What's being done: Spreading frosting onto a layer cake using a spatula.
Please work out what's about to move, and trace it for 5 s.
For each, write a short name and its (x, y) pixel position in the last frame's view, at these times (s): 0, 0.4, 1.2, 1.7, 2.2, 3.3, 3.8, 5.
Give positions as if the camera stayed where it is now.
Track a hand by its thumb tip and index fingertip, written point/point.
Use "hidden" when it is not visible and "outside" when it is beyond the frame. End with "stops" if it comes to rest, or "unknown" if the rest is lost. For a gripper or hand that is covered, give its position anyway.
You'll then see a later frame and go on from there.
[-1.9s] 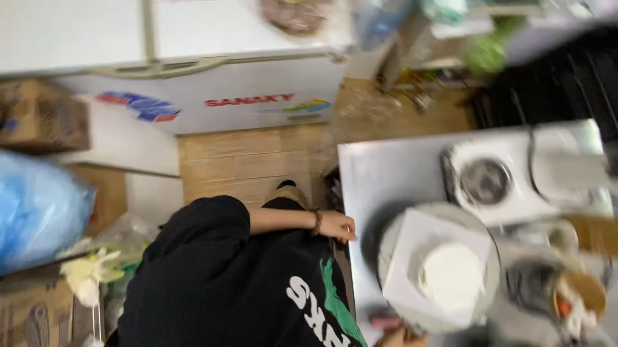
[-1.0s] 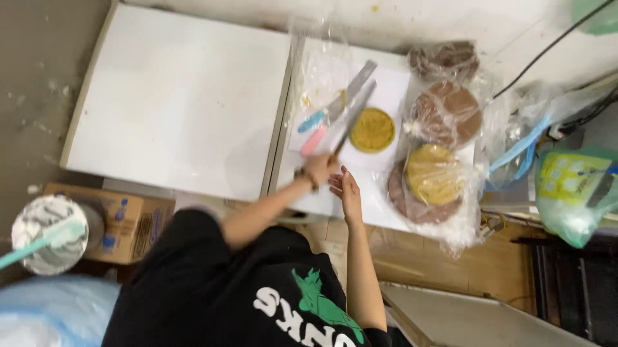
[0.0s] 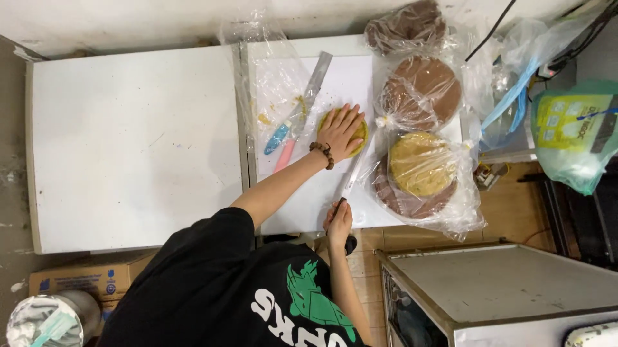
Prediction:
long knife with dark handle: (349, 185) (347, 168) (336, 96) (322, 79) (310, 91) (396, 202) hidden hidden
yellow-green sponge cake layer: (343, 133) (343, 133) (343, 133) (343, 133) (341, 118) outside outside outside
left hand: (360, 141)/(362, 114) (359, 141)/(361, 115) (360, 134)/(362, 104) (363, 129)/(361, 99) (354, 145)/(359, 98) outside outside outside
right hand: (346, 202)/(334, 206) (344, 188)/(334, 195) (328, 168)/(318, 177) (310, 160)/(303, 163) (303, 144)/(296, 146) outside outside outside

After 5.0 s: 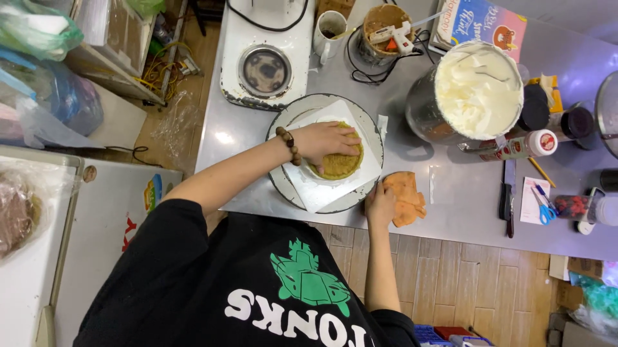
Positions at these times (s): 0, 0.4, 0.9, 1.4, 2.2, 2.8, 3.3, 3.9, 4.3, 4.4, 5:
pink-handled frosting spatula: (379, 193) (411, 195) (529, 111) (490, 110) (447, 146) (367, 195) (536, 142) (484, 135) (480, 138) (470, 147) (398, 158)
left hand: (315, 173)/(357, 154) (324, 159)/(347, 125) (284, 154)/(278, 133) (287, 171)/(275, 154) (289, 175)/(278, 154) (285, 177)/(274, 156) (285, 177)/(277, 158) (280, 181)/(271, 162) (285, 179)/(275, 158) (286, 177)/(276, 154) (292, 166)/(282, 144)
right hand: (371, 193)/(379, 183) (411, 202)/(413, 184) (536, 117)/(535, 115) (493, 111)/(491, 107) (452, 179)/(452, 158) (386, 214)/(381, 198) (547, 137)/(541, 138) (484, 131)/(473, 129) (490, 152)/(485, 142) (472, 168)/(469, 149) (398, 190)/(393, 171)

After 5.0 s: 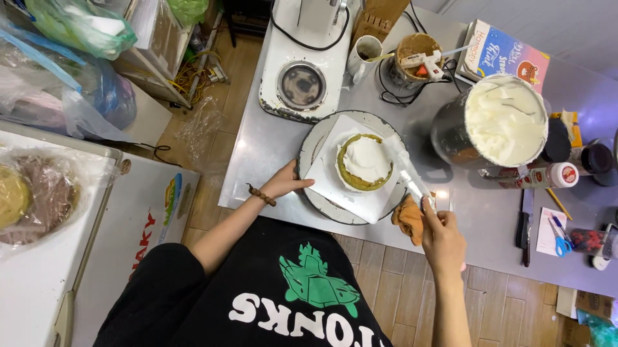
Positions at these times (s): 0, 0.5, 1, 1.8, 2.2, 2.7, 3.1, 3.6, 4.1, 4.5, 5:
yellow-green sponge cake layer: (365, 161) (358, 159) (356, 158) (348, 159) (344, 161) (342, 158) (340, 162) (345, 161) (345, 161) (350, 155) (350, 153)
white frosted cake on square board: (362, 164) (358, 160) (354, 159) (348, 159) (344, 162) (342, 159) (340, 163) (345, 161) (345, 162) (350, 157) (349, 155)
round cake turntable: (353, 167) (348, 165) (345, 162) (342, 163) (336, 163) (336, 163) (335, 166) (338, 166) (338, 165) (341, 161) (342, 158)
pink-handled frosting spatula: (419, 190) (400, 209) (403, 190) (397, 184) (393, 188) (395, 180) (399, 185) (401, 184) (399, 186) (387, 195) (381, 197)
left hand: (313, 182)/(307, 160) (313, 191)/(304, 165) (282, 134)/(285, 131) (256, 142)/(291, 148) (242, 140)/(281, 142) (264, 142)/(290, 150) (296, 182)/(285, 156) (263, 148)/(295, 166) (256, 139)/(290, 153) (263, 158)/(305, 173) (263, 157)/(306, 171)
right hand: (414, 222)/(412, 203) (404, 229)/(405, 216) (411, 211)/(406, 193) (404, 200)/(399, 184) (402, 203)/(398, 188) (401, 198)/(396, 182) (407, 205)/(404, 189) (411, 205)/(408, 188) (409, 209)/(405, 193) (399, 222)/(401, 211) (389, 224)/(393, 211)

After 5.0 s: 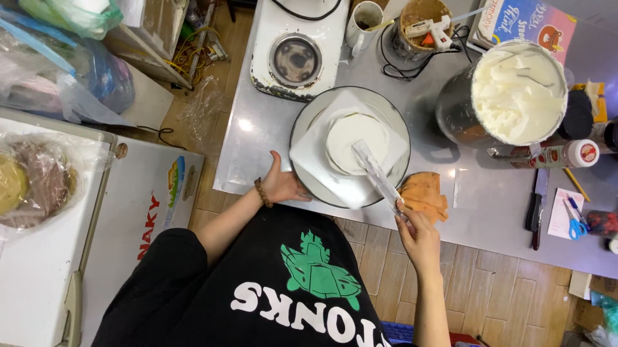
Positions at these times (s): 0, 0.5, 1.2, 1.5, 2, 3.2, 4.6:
white frosted cake on square board: (356, 145) (361, 151) (362, 151) (367, 153) (372, 158) (364, 167) (364, 167)
round cake turntable: (350, 147) (354, 154) (355, 154) (360, 155) (364, 162) (355, 171) (355, 171)
pink-handled frosting spatula: (388, 190) (388, 192) (388, 194) (387, 199) (377, 208) (517, 168) (505, 133)
left hand: (268, 146)/(312, 160) (263, 144)/(308, 151) (279, 148)/(317, 166) (255, 122)/(301, 127) (271, 132)/(314, 146) (318, 198)/(319, 198) (316, 215)/(314, 209)
right hand: (397, 218)/(401, 205) (396, 220)/(401, 208) (393, 222)/(400, 212) (392, 226)/(398, 212) (390, 228)/(394, 213) (509, 178)/(552, 179) (513, 134)/(511, 141)

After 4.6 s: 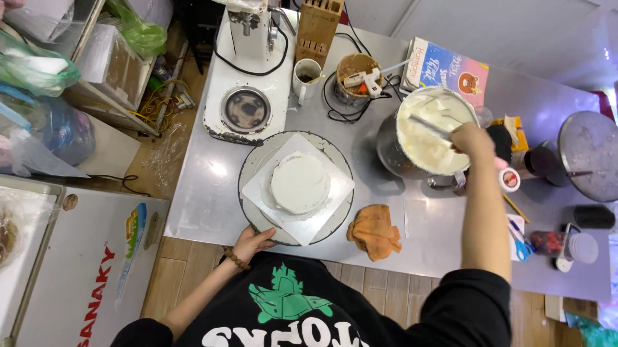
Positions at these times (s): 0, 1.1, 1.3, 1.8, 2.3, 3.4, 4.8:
white frosted cake on square board: (299, 184) (278, 182) (266, 186) (262, 183) (254, 180) (269, 168) (268, 170)
round cake turntable: (296, 189) (275, 186) (262, 188) (259, 185) (253, 182) (266, 170) (264, 171)
pink-handled frosting spatula: (452, 138) (278, 182) (273, 166) (260, 166) (257, 157) (253, 164) (270, 150)
left hand: (272, 229)/(274, 224) (245, 192)/(257, 193) (261, 213)/(261, 204) (261, 216)/(264, 208) (264, 221)/(267, 212) (243, 161)/(237, 151) (268, 195)/(250, 182)
right hand: (459, 138)/(458, 145) (278, 190)/(282, 186) (273, 171)/(282, 173) (260, 162)/(268, 167) (261, 165)/(263, 167) (256, 166)/(259, 166) (275, 153)/(281, 158)

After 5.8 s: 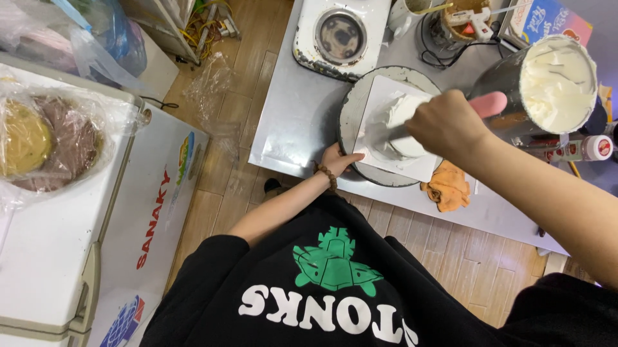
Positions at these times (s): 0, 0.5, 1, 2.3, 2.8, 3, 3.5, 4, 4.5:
white frosted cake on square board: (408, 125) (406, 133) (404, 132) (387, 105) (396, 116) (390, 114) (373, 103) (357, 96) (365, 86)
round cake turntable: (394, 126) (397, 133) (393, 134) (387, 117) (390, 128) (382, 126) (371, 112) (356, 102) (360, 94)
pink-handled frosting spatula: (425, 125) (427, 124) outside outside (498, 120) (413, 116) (384, 85) (359, 60) (365, 70)
left hand: (363, 155)/(358, 147) (357, 140)/(351, 134) (354, 150)/(348, 154) (342, 132)/(335, 135) (343, 145)/(323, 113) (339, 141)/(319, 107) (334, 138)/(309, 112) (336, 144)/(326, 124) (325, 125)/(300, 97)
right hand: (430, 128)/(435, 127) (430, 131)/(437, 132) outside outside (545, 143)/(522, 126) (423, 122)/(418, 116) (390, 86)/(390, 88) (364, 62)/(370, 67) (371, 69)/(377, 72)

